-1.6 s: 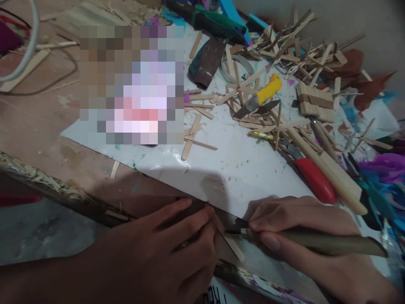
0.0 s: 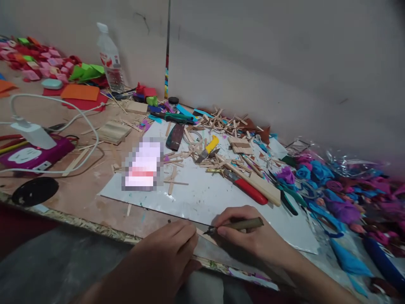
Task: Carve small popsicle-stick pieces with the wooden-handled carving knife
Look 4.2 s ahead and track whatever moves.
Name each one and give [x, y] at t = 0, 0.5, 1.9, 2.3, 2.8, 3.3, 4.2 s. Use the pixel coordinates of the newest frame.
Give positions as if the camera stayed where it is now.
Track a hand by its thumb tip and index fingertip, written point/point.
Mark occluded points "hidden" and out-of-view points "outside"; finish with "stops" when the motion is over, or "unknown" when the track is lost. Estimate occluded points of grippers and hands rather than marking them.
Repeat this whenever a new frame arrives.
wooden-handled carving knife: [235, 226] [252, 236] [223, 234] [227, 241] [234, 243] [247, 249] [237, 235]
flat wooden popsicle stick: [201, 233] [202, 246] [202, 231] [203, 232] [201, 237] [200, 240] [202, 240]
left hand: [196, 254]/[199, 244] [186, 240]/[192, 248] [180, 248]/[185, 258] [191, 246]/[194, 253] [189, 249]/[190, 257] [185, 250]/[191, 257] [186, 252]/[195, 252]
right hand: [214, 228]/[216, 232] [280, 224]/[261, 263] [236, 210]/[244, 253] [241, 222]/[242, 259] [255, 220]/[246, 258] [280, 228]/[276, 275] [254, 208]/[254, 252]

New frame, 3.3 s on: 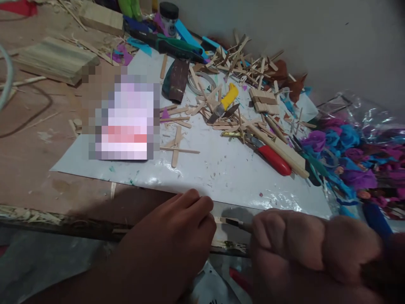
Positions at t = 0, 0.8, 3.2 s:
wooden-handled carving knife: [297, 247] [288, 232] [330, 260]
left hand: [197, 230]/[206, 240] [199, 233]/[210, 234] [191, 224]/[209, 229]
right hand: outside/[344, 284] [355, 206]/[314, 255] outside/[347, 291]

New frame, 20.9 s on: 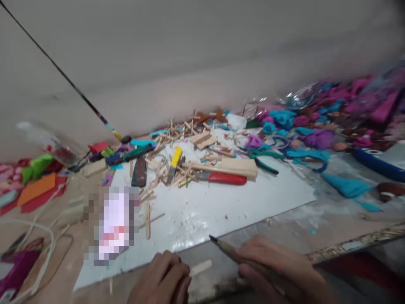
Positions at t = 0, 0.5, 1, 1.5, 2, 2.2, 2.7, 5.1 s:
wooden-handled carving knife: [248, 263] [231, 209] [219, 173] [209, 191] [210, 185] [211, 188] [211, 193] [210, 205]
flat wooden popsicle stick: [193, 271] [194, 238] [195, 212] [185, 209] [183, 203] [183, 207] [182, 207] hidden

